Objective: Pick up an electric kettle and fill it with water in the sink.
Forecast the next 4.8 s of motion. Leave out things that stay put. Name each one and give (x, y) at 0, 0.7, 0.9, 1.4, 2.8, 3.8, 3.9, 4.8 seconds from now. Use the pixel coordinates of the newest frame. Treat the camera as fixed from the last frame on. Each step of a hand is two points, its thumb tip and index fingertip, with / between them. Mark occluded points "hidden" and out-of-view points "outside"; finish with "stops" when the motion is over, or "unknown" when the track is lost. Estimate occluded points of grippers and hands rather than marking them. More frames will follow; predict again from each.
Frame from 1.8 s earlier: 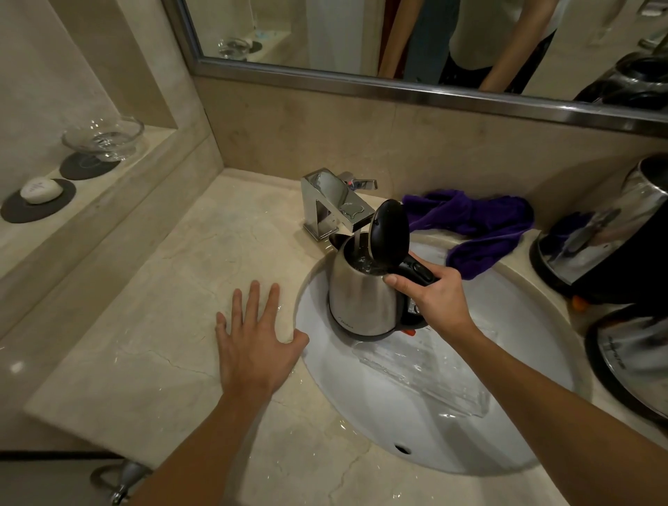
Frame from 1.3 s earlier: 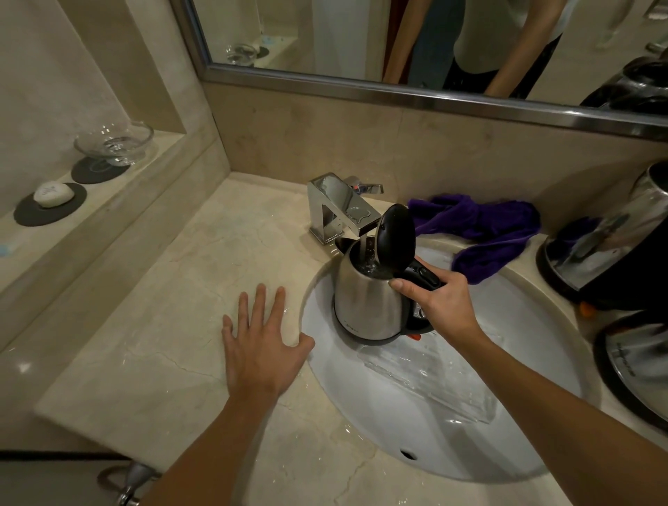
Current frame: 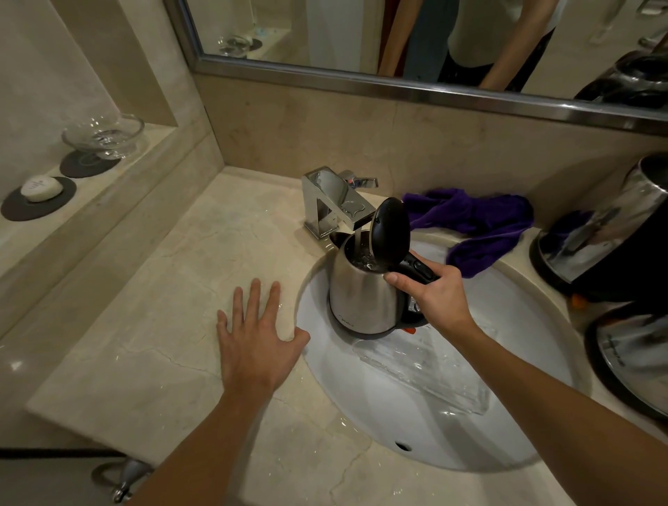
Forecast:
brushed steel electric kettle: (367, 290) (368, 290) (368, 290) (367, 289) (368, 290) (368, 281) (368, 281) (460, 360)
left hand: (301, 324)/(271, 277) (302, 323)/(271, 277) (301, 323)/(270, 277) (302, 322)/(271, 277) (301, 323)/(272, 277) (384, 172)/(373, 194) (384, 175)/(369, 199) (468, 265)/(432, 202)
right hand: (389, 276)/(400, 251) (388, 275)/(401, 249) (389, 275)/(401, 250) (388, 275)/(400, 251) (389, 276)/(400, 251) (388, 277)/(403, 250) (388, 277)/(403, 249) (482, 356)/(505, 302)

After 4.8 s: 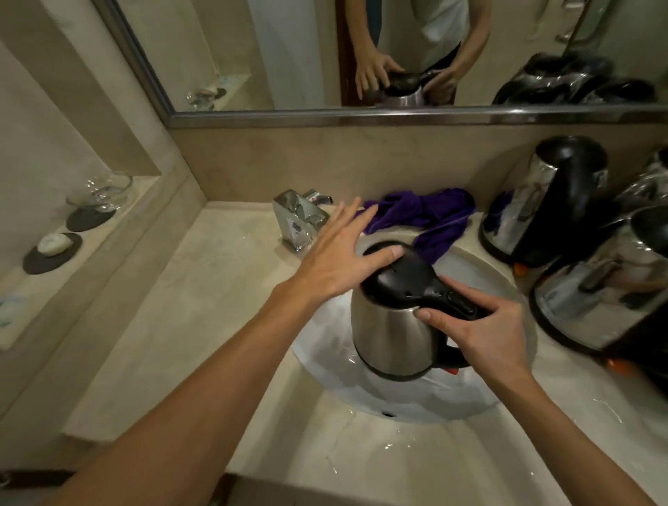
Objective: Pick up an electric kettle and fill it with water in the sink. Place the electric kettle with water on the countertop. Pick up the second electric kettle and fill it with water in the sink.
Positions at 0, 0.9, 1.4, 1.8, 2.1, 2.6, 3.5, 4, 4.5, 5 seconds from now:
brushed steel electric kettle: (398, 320) (274, 286) (240, 246) (243, 239) (239, 226) (237, 222) (215, 226) stops
left hand: (401, 249)/(372, 205) (203, 233)/(198, 221) (185, 177)/(187, 179) (191, 171)/(198, 175) (183, 164)/(179, 180) (187, 165)/(179, 185) (300, 145)/(299, 124) (490, 210)/(492, 188) (596, 254)/(589, 229) outside
right hand: (420, 317)/(438, 274) (241, 270)/(266, 215) (190, 211)/(218, 186) (188, 206)/(220, 182) (166, 194)/(211, 177) (162, 195)/(199, 175) (281, 187)/(293, 182) (567, 242)/(577, 215) outside (646, 282)/outside

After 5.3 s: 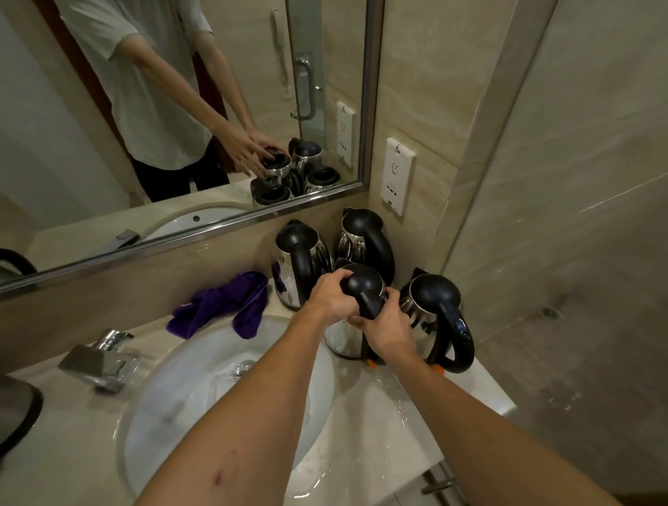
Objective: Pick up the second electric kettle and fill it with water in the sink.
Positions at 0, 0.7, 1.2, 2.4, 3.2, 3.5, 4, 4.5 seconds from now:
polished steel electric kettle: (355, 316) (357, 323) (312, 365) (179, 405) stops
left hand: (357, 314)/(351, 274) (361, 332)/(370, 277) (193, 357)/(201, 313) (122, 333)/(109, 311) (135, 326)/(113, 316) (136, 324)/(113, 318) (135, 323)/(111, 318) (133, 323)/(109, 324)
right hand: (350, 318)/(385, 291) (353, 323)/(380, 290) (317, 377)/(323, 330) (176, 404)/(176, 373) (178, 401)/(180, 370) stops

